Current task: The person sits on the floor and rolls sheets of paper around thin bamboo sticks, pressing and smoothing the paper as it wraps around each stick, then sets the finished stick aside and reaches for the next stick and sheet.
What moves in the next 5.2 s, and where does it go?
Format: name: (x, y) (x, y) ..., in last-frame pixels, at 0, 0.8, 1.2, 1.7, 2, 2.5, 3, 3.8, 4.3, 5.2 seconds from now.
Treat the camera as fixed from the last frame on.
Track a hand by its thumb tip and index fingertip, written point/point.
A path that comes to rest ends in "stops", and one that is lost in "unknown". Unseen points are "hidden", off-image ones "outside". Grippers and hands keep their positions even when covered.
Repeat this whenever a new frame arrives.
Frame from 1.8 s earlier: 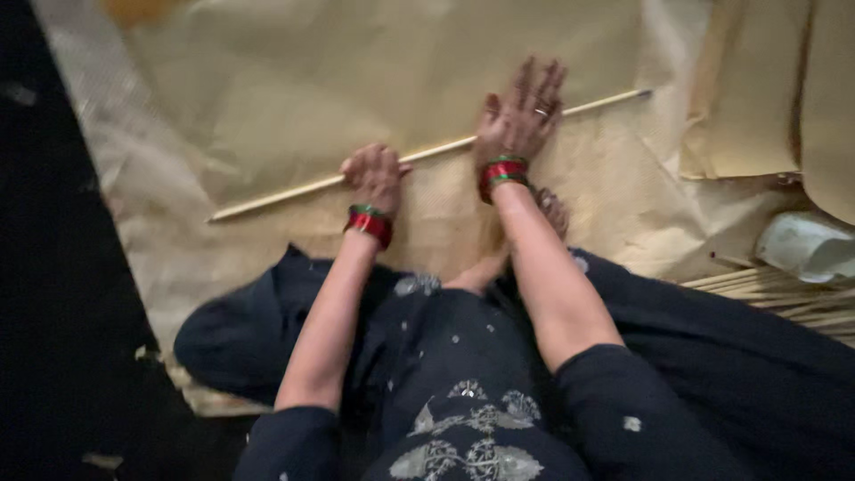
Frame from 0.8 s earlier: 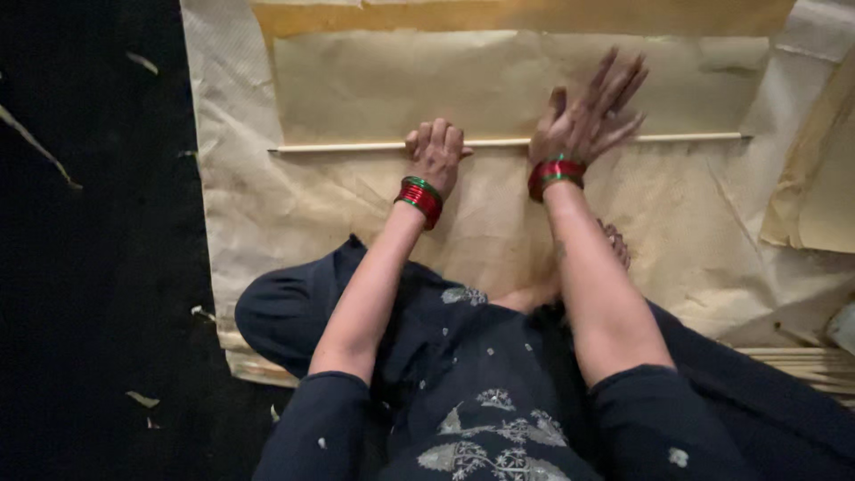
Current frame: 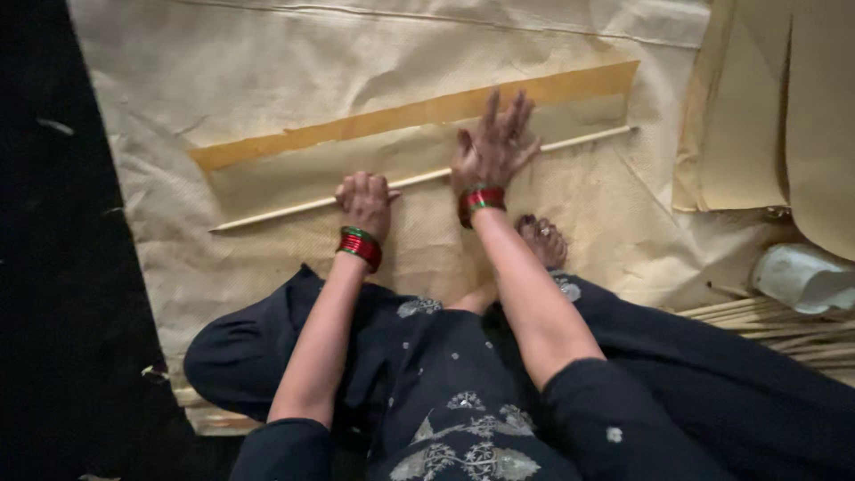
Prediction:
thin stick with tan paper rolled around it: (425, 178) (433, 194) (439, 167) (422, 119) (422, 81) (369, 176) (356, 127) (342, 128) (436, 179) (410, 49)
left hand: (401, 189)/(385, 184) (403, 196)/(384, 173) (414, 137)/(367, 94) (371, 33)/outside (388, 102)/(361, 77) (338, 184)/(321, 179) (321, 137)/(301, 135) (299, 141)/(273, 133) (389, 181)/(358, 153) (346, 54)/(307, 25)
right hand: (460, 119)/(499, 79) (470, 134)/(520, 105) (418, 118)/(466, 82) (390, 74)/(438, 28) outside (496, 113)/(532, 71) (470, 23)/outside (492, 11)/outside (445, 153)/(485, 113) (335, 1)/outside

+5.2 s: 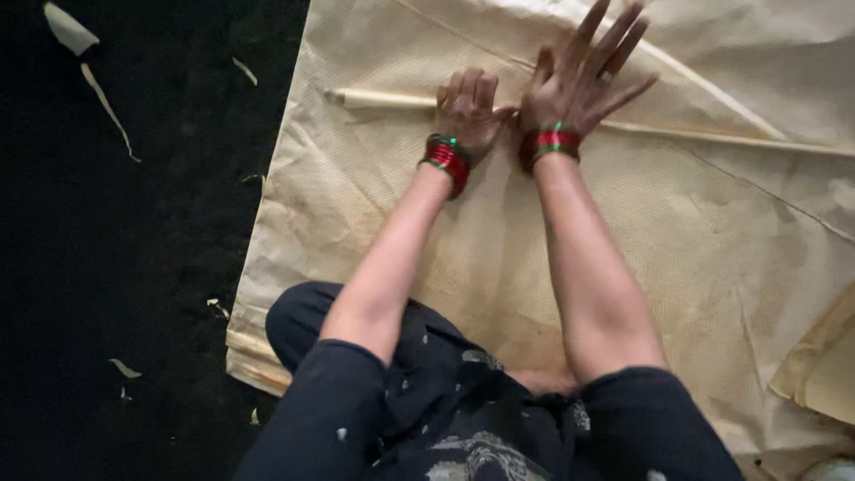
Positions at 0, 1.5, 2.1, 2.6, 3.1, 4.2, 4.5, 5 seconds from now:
thin stick with tan paper rolled around it: (588, 123) (590, 165) (584, 180) (510, 192) (526, 178) (541, 234) (539, 228) (542, 224)
right hand: (540, 50)/(600, 12) (550, 111)/(607, 77) (586, 136)/(657, 112) (600, 147)/(665, 121) (657, 193)/(695, 115) (665, 224)/(733, 197) (664, 222)/(732, 193) (645, 266)/(663, 248)

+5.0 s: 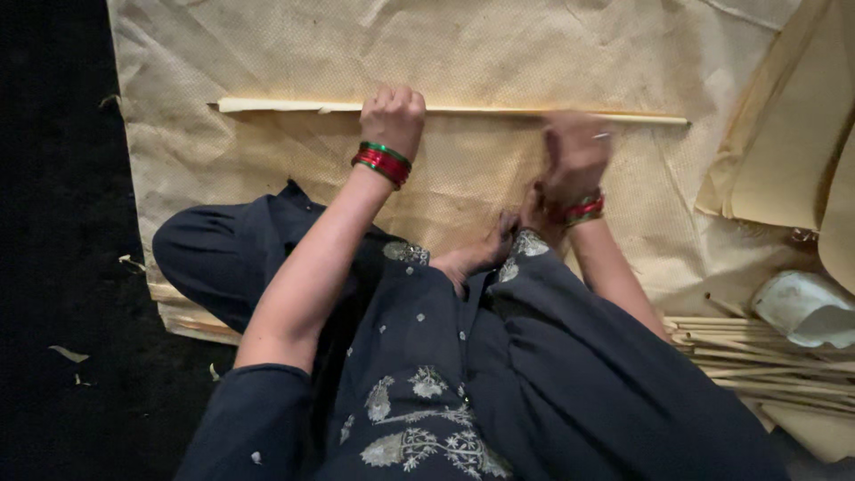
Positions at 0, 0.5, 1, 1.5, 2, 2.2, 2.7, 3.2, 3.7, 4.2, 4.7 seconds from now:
thin stick with tan paper rolled around it: (452, 111) (445, 113) (450, 143) (433, 163) (409, 171) (409, 173) (412, 168) (460, 145) (470, 133) (461, 129) (449, 120)
left hand: (410, 107)/(410, 109) (418, 115)/(422, 96) (439, 144)/(436, 143) (426, 166)/(425, 164) (282, 163)/(284, 148) (285, 161)/(282, 144) (293, 158)/(286, 135) (362, 111)/(337, 90) (366, 96)/(362, 77) (344, 83)/(349, 60) (348, 76)/(351, 63)
right hand: (551, 120)/(564, 95) (534, 123)/(534, 123) (549, 162)/(547, 153) (624, 190)/(626, 178) (760, 311)/(798, 328) (762, 297)/(787, 293) (794, 325)/(818, 330) (693, 153)/(648, 112) (377, 61)/(322, 66) (408, 71)/(366, 85) (373, 49)/(323, 58)

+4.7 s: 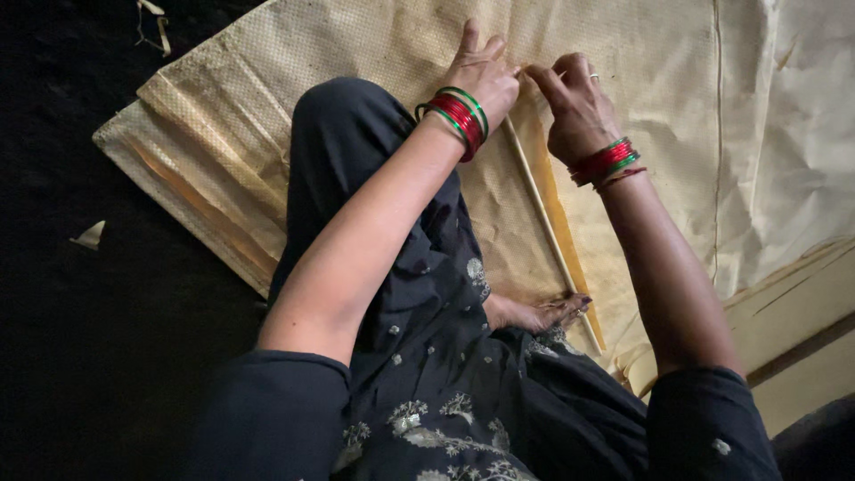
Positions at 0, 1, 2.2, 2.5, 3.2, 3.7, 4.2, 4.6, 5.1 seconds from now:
thin stick with tan paper rolled around it: (537, 194) (539, 203) (537, 201) (537, 201) (531, 213) (497, 195) (443, 171) (454, 184) (490, 198)
left hand: (504, 86)/(508, 76) (512, 103)/(502, 97) (507, 119)/(500, 114) (505, 118)/(499, 113) (504, 169)/(518, 142) (451, 142)/(450, 144) (404, 102)/(419, 86) (418, 112)/(408, 108) (446, 132)/(466, 113)
right hand: (565, 108)/(530, 69) (566, 144)/(535, 111) (582, 187)/(559, 159) (578, 186)/(555, 154) (566, 231)/(548, 201) (644, 385)/(645, 365) (562, 411)/(569, 421) (560, 415)/(574, 426) (588, 337)/(612, 320)

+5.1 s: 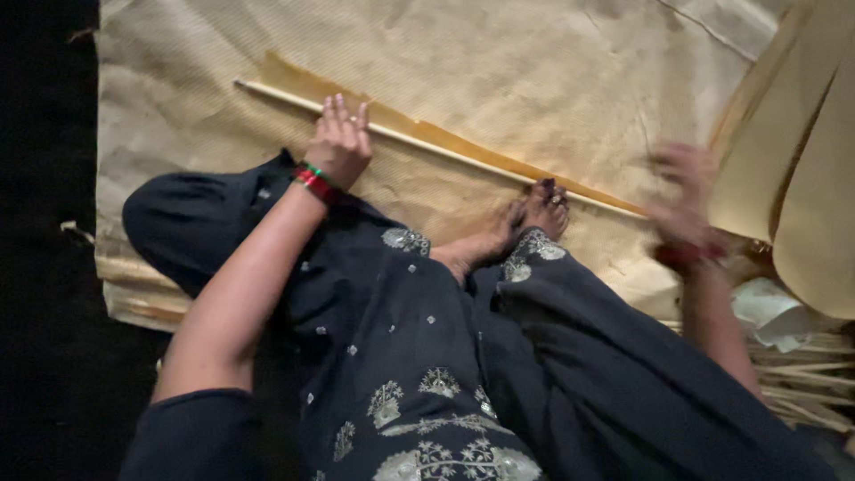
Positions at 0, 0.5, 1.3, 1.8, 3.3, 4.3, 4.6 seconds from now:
thin stick with tan paper rolled around it: (441, 148) (440, 131) (449, 138) (431, 140) (404, 143) (415, 148) (426, 157)
left hand: (355, 130)/(358, 102) (384, 116)/(384, 89) (388, 120)/(398, 94) (452, 164)/(458, 137) (426, 166)/(435, 141) (416, 164)/(423, 142) (408, 164)/(419, 144)
right hand: (649, 201)/(657, 165) (495, 121)/(460, 119) (545, 167)/(514, 153) (571, 166)/(531, 166) (655, 207)/(607, 199) (672, 229)/(653, 217) (771, 306)/(839, 338)

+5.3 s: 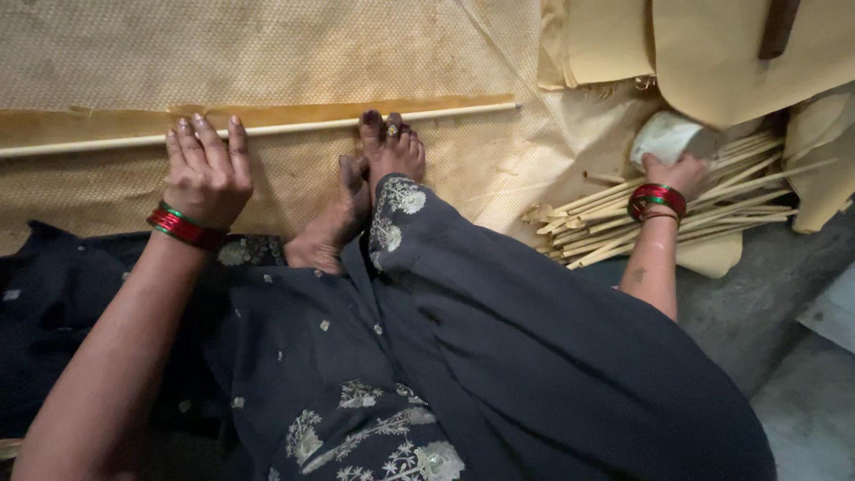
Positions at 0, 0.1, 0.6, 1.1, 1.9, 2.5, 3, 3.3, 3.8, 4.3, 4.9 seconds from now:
thin stick with tan paper rolled around it: (243, 130) (246, 129) (235, 129) (235, 128) (235, 122) (244, 120) (245, 118) (269, 118) (272, 130) (281, 94) (269, 1)
left hand: (231, 147)/(228, 120) (233, 146)/(228, 120) (243, 146)/(236, 115) (248, 146)/(238, 114) (257, 139)/(247, 105) (265, 136)/(256, 102) (271, 137)/(261, 101) (267, 138)/(258, 102) (255, 135)/(207, 94) (221, 40)/outside outside
right hand: (611, 134)/(634, 107) (602, 132)/(618, 105) (516, 112)/(490, 94) (497, 103)/(453, 96) (503, 93)/(468, 85) (405, 78)/(368, 81) (362, 89)/(328, 94) (413, 68)/(405, 18) (398, 82)/(438, 31) (351, 53)/outside outside

